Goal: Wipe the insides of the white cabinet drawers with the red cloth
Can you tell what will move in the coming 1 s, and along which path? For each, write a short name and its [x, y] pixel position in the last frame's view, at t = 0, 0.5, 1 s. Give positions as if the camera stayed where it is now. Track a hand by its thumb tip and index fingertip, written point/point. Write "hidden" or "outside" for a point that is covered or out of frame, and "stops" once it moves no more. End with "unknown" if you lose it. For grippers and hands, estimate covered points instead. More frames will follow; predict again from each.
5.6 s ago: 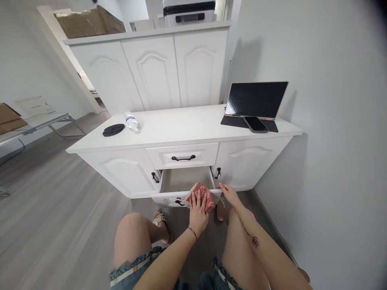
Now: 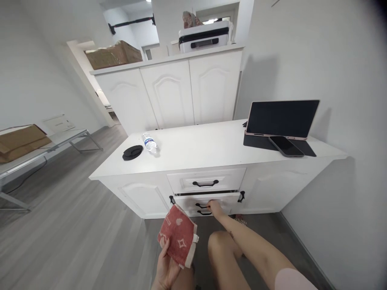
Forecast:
red patterned cloth: [178, 235] [188, 231] [200, 233]
left hand: [170, 239]/[176, 233] [177, 235]/[184, 228] [189, 237]/[192, 229]

